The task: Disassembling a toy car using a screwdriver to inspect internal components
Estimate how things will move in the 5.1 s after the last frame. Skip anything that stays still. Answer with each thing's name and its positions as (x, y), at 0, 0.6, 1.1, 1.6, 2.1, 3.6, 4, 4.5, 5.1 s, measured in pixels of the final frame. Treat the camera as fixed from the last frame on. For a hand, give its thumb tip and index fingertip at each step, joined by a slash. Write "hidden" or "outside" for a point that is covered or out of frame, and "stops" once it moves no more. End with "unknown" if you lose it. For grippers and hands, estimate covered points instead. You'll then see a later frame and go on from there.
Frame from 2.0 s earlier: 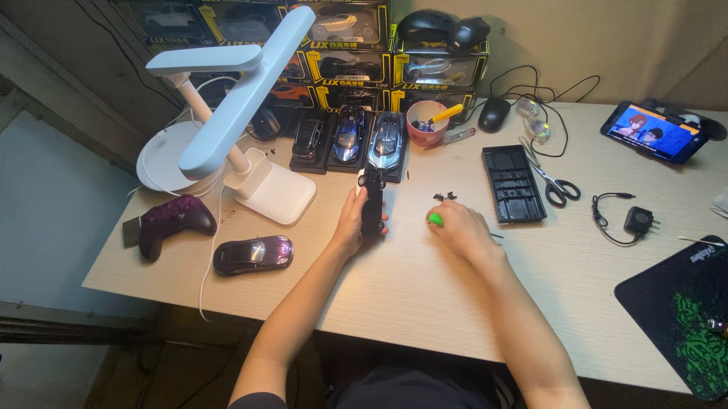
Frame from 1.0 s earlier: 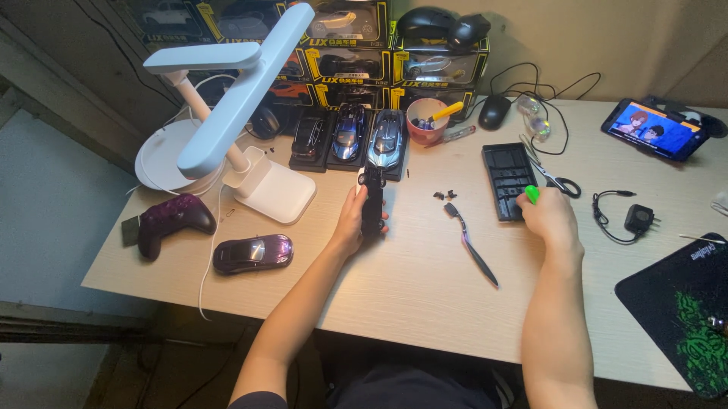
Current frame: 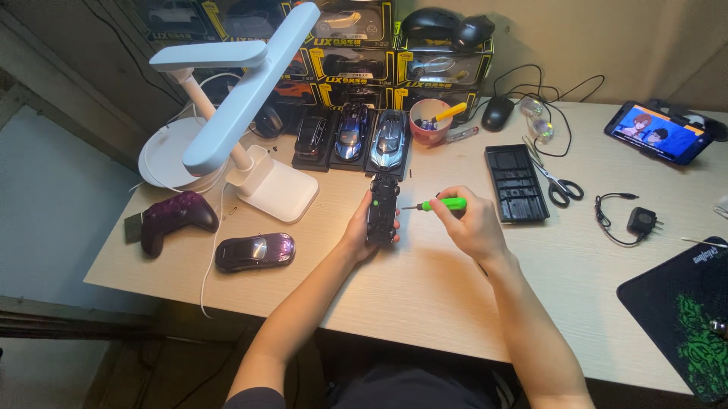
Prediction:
right hand: (434, 203)/(440, 202) (431, 204)/(435, 204) (431, 205)/(434, 203) (434, 199)/(449, 220) (431, 212)/(441, 202) (438, 205)/(439, 205) (444, 203)/(445, 196) stops

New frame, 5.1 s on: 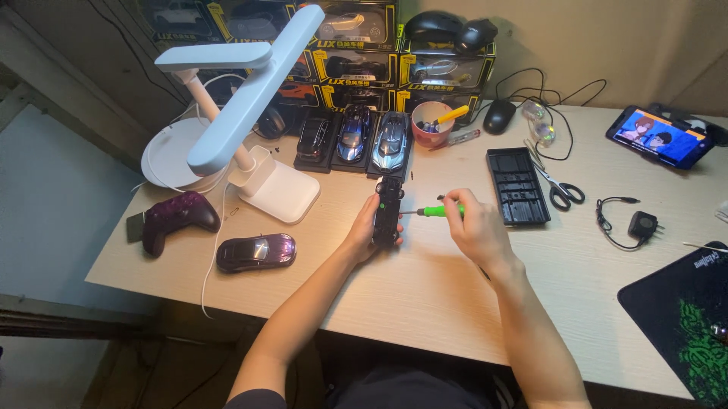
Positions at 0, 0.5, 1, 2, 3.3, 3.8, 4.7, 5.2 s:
green-handled screwdriver: (433, 211) (432, 214) (439, 205) (422, 227) (543, 200) (479, 191) (407, 238) (407, 230)
black toy car chassis: (388, 211) (387, 212) (387, 212) (400, 222) (395, 219) (387, 216) (371, 204) (370, 203)
left hand: (379, 195)/(390, 194) (378, 195)/(389, 194) (378, 193)/(390, 194) (395, 208)/(407, 206) (387, 199)/(399, 199) (376, 193)/(404, 209) (360, 192)/(368, 189) (357, 189)/(369, 187)
right hand: (447, 202)/(447, 201) (437, 211)/(452, 188) (446, 199)/(452, 199) (413, 227)/(414, 225) (536, 199)/(536, 210) (485, 198)/(483, 189) (412, 232)/(432, 251) (403, 243)/(412, 222)

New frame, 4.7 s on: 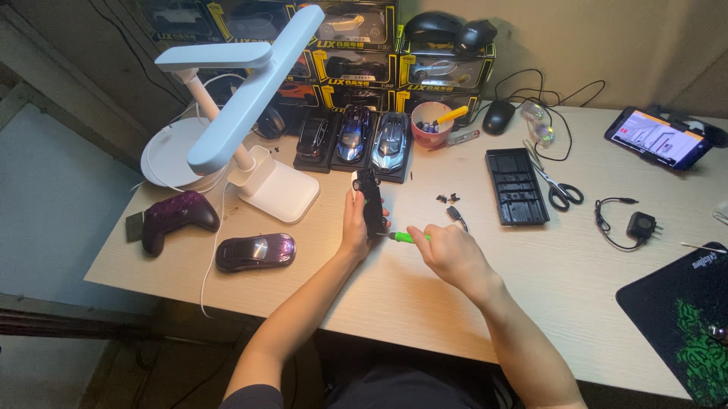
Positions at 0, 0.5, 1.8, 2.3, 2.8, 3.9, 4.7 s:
right hand: (411, 231)/(431, 250) (403, 242)/(411, 221) (415, 225)/(422, 231) (412, 223)/(424, 241) (412, 232)/(414, 230) (411, 234)/(413, 228) (416, 221)/(426, 236)

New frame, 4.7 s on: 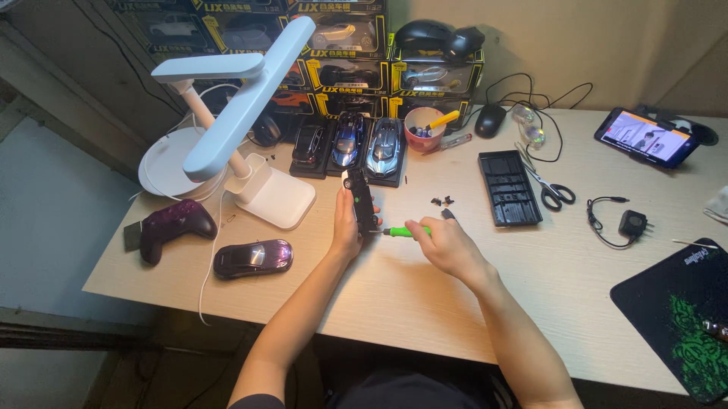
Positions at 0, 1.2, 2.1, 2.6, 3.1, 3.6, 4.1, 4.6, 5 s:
green-handled screwdriver: (402, 232) (402, 228) (426, 195) (426, 197) (426, 199) (420, 202) stops
black toy car chassis: (362, 202) (361, 202) (377, 214) stops
white toy car body shell: (346, 186) (343, 186) (367, 196) stops
left hand: (346, 189)/(355, 184) (345, 189)/(356, 185) (369, 197)/(380, 190) (370, 197)/(379, 188) (373, 199)/(381, 189) stops
right hand: (410, 224)/(420, 238) (410, 231)/(409, 224) (441, 198)/(439, 196) (439, 199)/(439, 197) (442, 199)/(439, 203) (427, 212)/(427, 209) (425, 212)/(428, 201) (427, 208)/(434, 203) (428, 212)/(437, 206)

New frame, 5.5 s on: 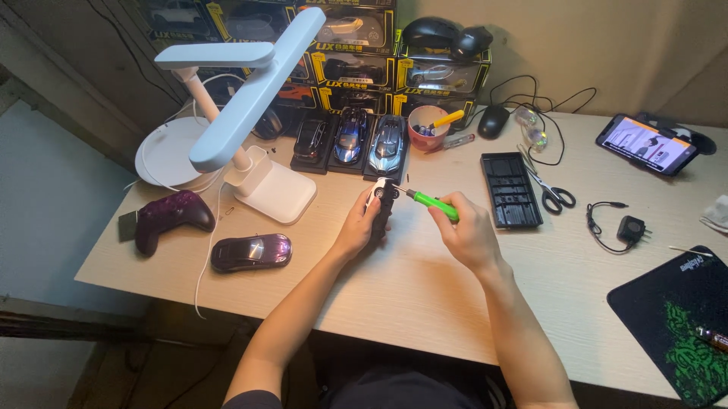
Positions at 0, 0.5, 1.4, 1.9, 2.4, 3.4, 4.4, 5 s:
green-handled screwdriver: (427, 200) (426, 198) (430, 200) (430, 199) (433, 197) (429, 199) (430, 197) (445, 192)
black toy car chassis: (382, 214) (382, 212) (385, 215) (385, 216) (386, 214) (384, 214) (385, 212) (376, 200)
left hand: (378, 198)/(383, 185) (376, 196)/(383, 185) (379, 198)/(386, 186) (379, 199)/(386, 186) (379, 198)/(385, 185) (383, 200)/(382, 185) (381, 199)/(380, 185) (375, 196)/(364, 176)
right hand: (434, 210)/(440, 207) (434, 206)/(440, 203) (441, 204)/(441, 208) (438, 207)/(441, 201) (441, 199)/(439, 197) (433, 205)/(434, 196) (435, 203)/(434, 192) (462, 192)/(456, 212)

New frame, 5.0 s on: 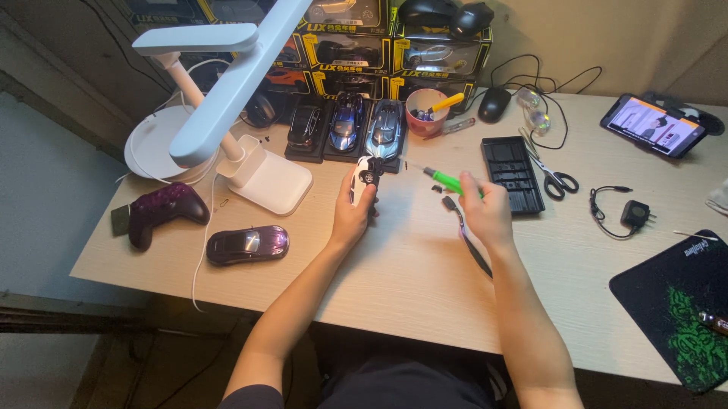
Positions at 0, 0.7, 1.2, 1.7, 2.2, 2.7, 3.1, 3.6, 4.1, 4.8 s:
green-handled screwdriver: (445, 180) (461, 162) (449, 175) (416, 210) (417, 211) (418, 209) (407, 216) (418, 212) (455, 184) (436, 188)
black toy car chassis: (373, 189) (390, 218) (397, 231) stops
white toy car body shell: (358, 184) (390, 205) (397, 218) (400, 220) (401, 220) (400, 217) (400, 223) (402, 221) (431, 184) (421, 195)
left hand: (372, 184)/(360, 164) (397, 222)/(392, 185) (402, 236)/(402, 201) (405, 243)/(406, 204) (405, 243)/(403, 199) (397, 238)/(394, 199) (404, 241)/(399, 205) (394, 246)/(393, 192) (395, 250)/(394, 192) (400, 246)/(395, 218)
right hand: (462, 179)/(456, 200) (454, 175)/(449, 168) (438, 186)/(437, 184) (408, 237)/(414, 212) (404, 237)/(409, 207) (406, 235)/(411, 207) (403, 244)/(409, 222) (407, 238)/(410, 212) (427, 208)/(452, 201) (418, 212)/(441, 206)

